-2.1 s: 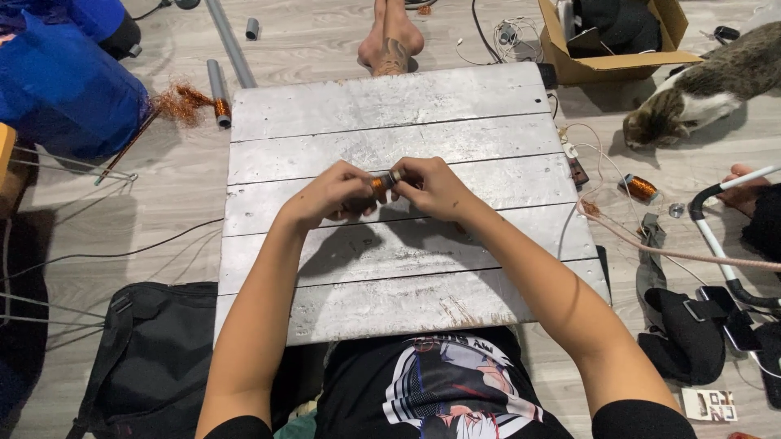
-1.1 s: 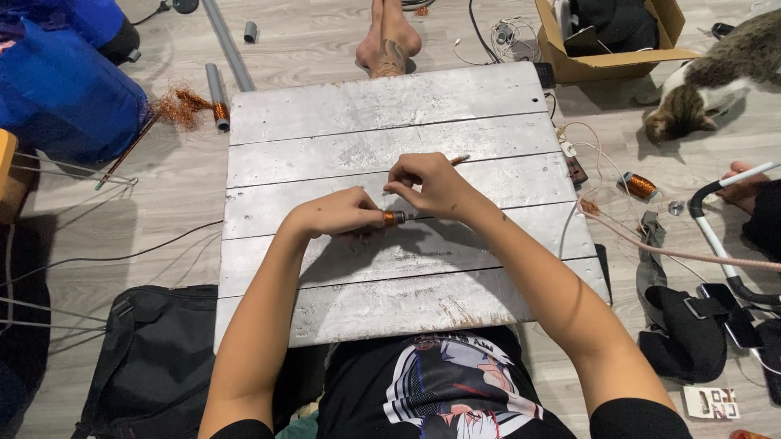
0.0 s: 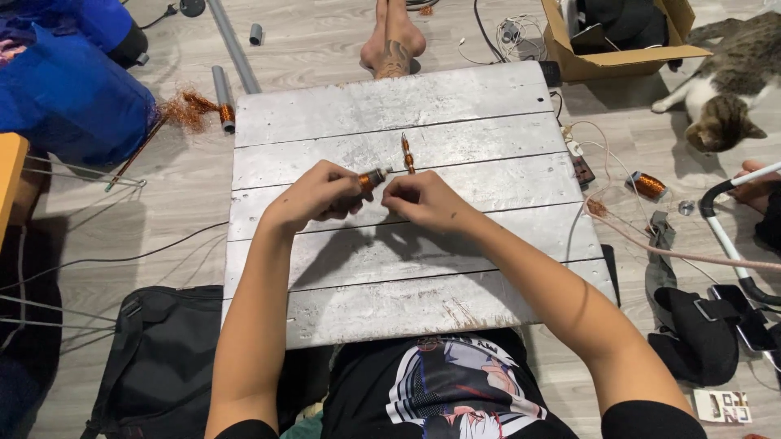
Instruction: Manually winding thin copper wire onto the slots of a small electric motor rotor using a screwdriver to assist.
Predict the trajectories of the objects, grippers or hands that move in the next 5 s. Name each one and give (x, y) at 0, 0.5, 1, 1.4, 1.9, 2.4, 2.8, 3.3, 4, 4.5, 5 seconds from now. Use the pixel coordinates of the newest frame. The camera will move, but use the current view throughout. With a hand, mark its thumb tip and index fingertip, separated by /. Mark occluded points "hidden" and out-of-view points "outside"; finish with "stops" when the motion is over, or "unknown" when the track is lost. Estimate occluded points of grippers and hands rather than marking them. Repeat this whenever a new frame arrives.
gray cylindrical rotor with copper winding: (365, 182) (373, 186) (387, 231) (382, 210) (379, 163) (380, 178) (390, 212) (378, 177) (384, 180) (391, 195) (380, 183)
thin metal rod wrapped with copper wire: (411, 172) (399, 184) (386, 197) (401, 227) (425, 230) (460, 237) (455, 235) (455, 238) (457, 233) hidden hidden
left hand: (363, 191)/(355, 212) (372, 196)/(366, 214) (387, 240)/(361, 256) (374, 220)/(367, 236) (383, 178)/(369, 197) (385, 195)/(366, 205) (385, 229)/(383, 225) (381, 194)/(369, 186) (391, 190)/(377, 172) (396, 208)/(382, 190) (394, 195)/(381, 188)
right hand: (388, 204)/(386, 206) (388, 202)/(390, 201) (388, 188)/(391, 186) (398, 210)/(404, 213) (406, 197)/(409, 198) (402, 204)/(406, 201) (402, 199)/(405, 201) (402, 194)/(405, 191) (405, 185)/(408, 182) (405, 187)/(405, 183) (402, 188)/(402, 188)

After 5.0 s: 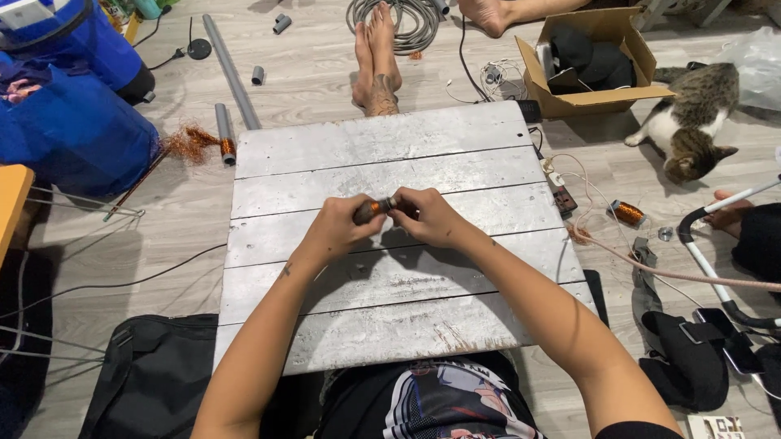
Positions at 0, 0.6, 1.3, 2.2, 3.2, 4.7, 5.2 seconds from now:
gray cylindrical rotor with copper winding: (373, 209) (375, 204) (386, 234) (389, 230) (390, 240) (380, 224) (366, 205)
thin metal rod wrapped with copper wire: hidden (449, 206) (423, 191) (411, 193) (388, 199) (406, 217) (392, 252)
left hand: (386, 219)/(374, 213) (386, 226)/(369, 216) (393, 248)/(382, 246) (394, 244)/(383, 246) (393, 253)/(386, 248) (393, 236)/(374, 243) (377, 218)/(371, 226)

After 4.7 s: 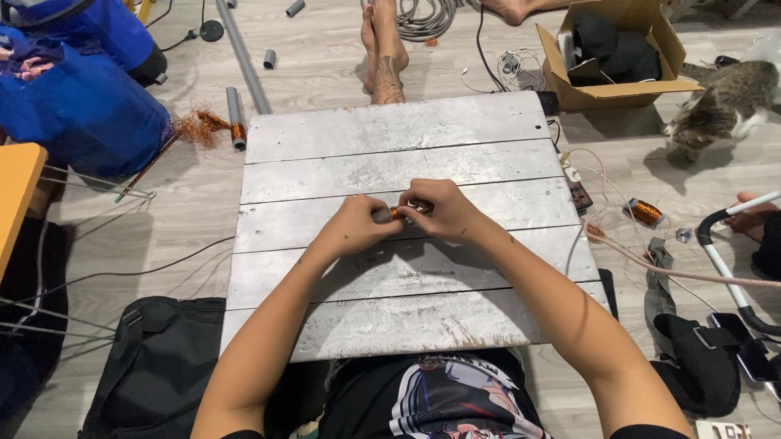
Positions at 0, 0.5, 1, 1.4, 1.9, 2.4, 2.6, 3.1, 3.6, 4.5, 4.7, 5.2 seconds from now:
gray cylindrical rotor with copper winding: (390, 213) (377, 194) (386, 207) (376, 193) (382, 206) (388, 216) (391, 223) (369, 186) (390, 214) (376, 188) (372, 198) (370, 158)
thin metal rod wrapped with copper wire: (417, 207) (402, 242) (436, 243) (446, 247) hidden hidden hidden (447, 195) (426, 182) (413, 180) (408, 192) (398, 191)
left hand: (404, 227)/(384, 233) (389, 208)/(381, 215) (397, 221)/(381, 228) (386, 209)/(374, 212) (392, 220)/(374, 224) (395, 230)/(379, 229) (396, 238)/(379, 234) (381, 200)/(371, 206) (398, 228)/(382, 226) (388, 212)/(371, 201) (377, 225)/(370, 211) (370, 189)/(366, 173)

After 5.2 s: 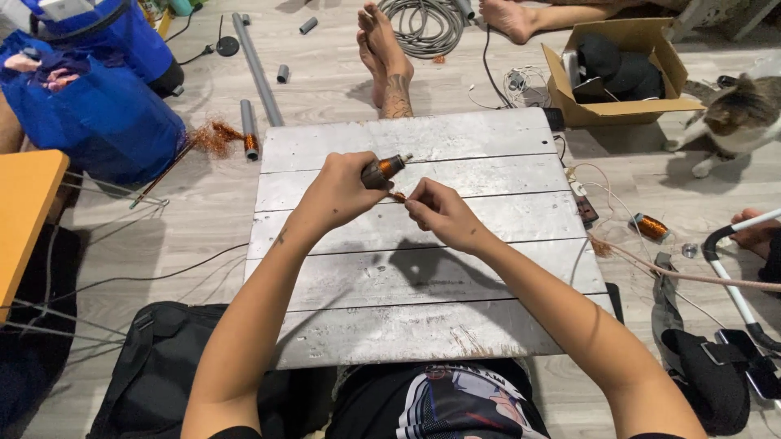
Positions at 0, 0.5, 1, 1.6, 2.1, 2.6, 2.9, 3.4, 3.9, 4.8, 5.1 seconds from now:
gray cylindrical rotor with copper winding: (383, 169) (394, 173) (424, 236) (395, 158) (413, 206) (405, 203) (426, 233) (406, 201) (416, 227) (412, 222) (407, 215)
thin metal rod wrapped with copper wire: (409, 202) (412, 213) (430, 228) (421, 229) (435, 224) (441, 232) (444, 236) (450, 243) (448, 240) (462, 210) (467, 200)
left hand: (382, 199)/(379, 184) (389, 201)/(388, 188) (410, 251)/(411, 241) (396, 175)/(390, 167) (394, 221)/(397, 206) (401, 222)/(398, 215) (426, 248)/(419, 238) (413, 220)/(400, 214) (422, 241)/(412, 242) (417, 240)/(411, 233) (411, 234)/(403, 230)
right hand: (409, 204)/(410, 208) (416, 209)/(421, 205) (425, 189)/(428, 190) (421, 188)/(422, 188) (428, 204)/(430, 201) (427, 213)/(428, 215) (428, 210)/(427, 209) (423, 211)/(423, 209) stops

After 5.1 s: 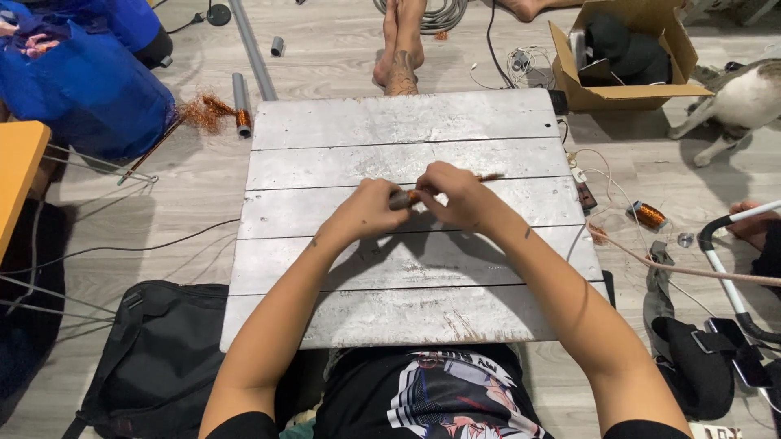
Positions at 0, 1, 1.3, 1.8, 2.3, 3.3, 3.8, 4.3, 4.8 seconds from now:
gray cylindrical rotor with copper winding: (405, 198) (400, 185) (398, 188) (393, 202) (387, 189) (399, 200) (398, 185) (407, 228) (391, 177)
thin metal rod wrapped with copper wire: (467, 182) (444, 178) (429, 193) (420, 181) (408, 188) (420, 211) (419, 210) (418, 208) (424, 220)
left hand: (409, 217)/(400, 213) (405, 203)/(394, 197) (405, 210)/(395, 207) (399, 224)/(382, 219) (393, 215)/(383, 202) (405, 223)/(394, 213) (401, 207)/(391, 194) (404, 249)/(398, 238) (399, 201)/(387, 194)
right hand: (420, 191)/(421, 186) (413, 198)/(416, 195) (414, 192)/(418, 198) (408, 200)/(416, 199) (404, 206)/(410, 209) (420, 203)/(416, 204) (411, 194)/(415, 193) (413, 198)/(418, 200) (410, 194)/(420, 200)

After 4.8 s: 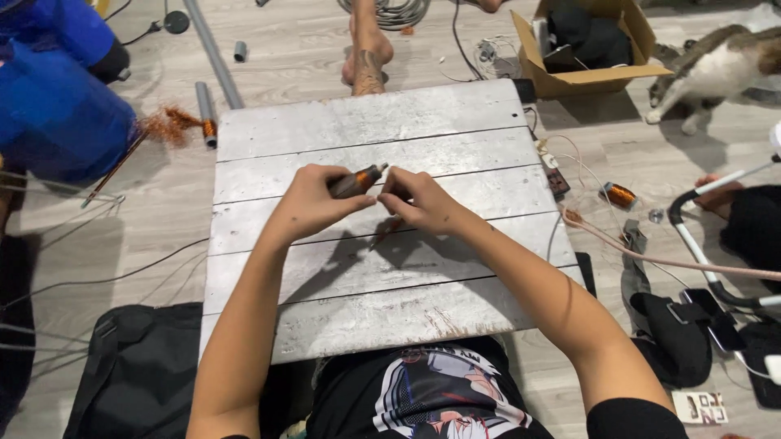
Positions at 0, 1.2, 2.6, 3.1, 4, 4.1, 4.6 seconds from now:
gray cylindrical rotor with copper winding: (359, 180) (375, 236) (375, 192) (358, 178) (367, 214) (368, 207) (368, 202)
thin metal rod wrapped with copper wire: (397, 221) (394, 237) (456, 186) (442, 227) (433, 220) stops
left hand: (368, 204)/(357, 198) (374, 254)/(367, 244) (376, 221)/(368, 209) (366, 202)/(355, 198) (374, 230)/(378, 218) (374, 215)/(381, 209) (373, 196)/(374, 212)
right hand: (379, 196)/(390, 201) (382, 207)/(384, 205) (391, 194)/(392, 199) (386, 202)/(388, 202) (379, 216)/(387, 213) (385, 215)/(388, 208) (499, 328)/(472, 295)

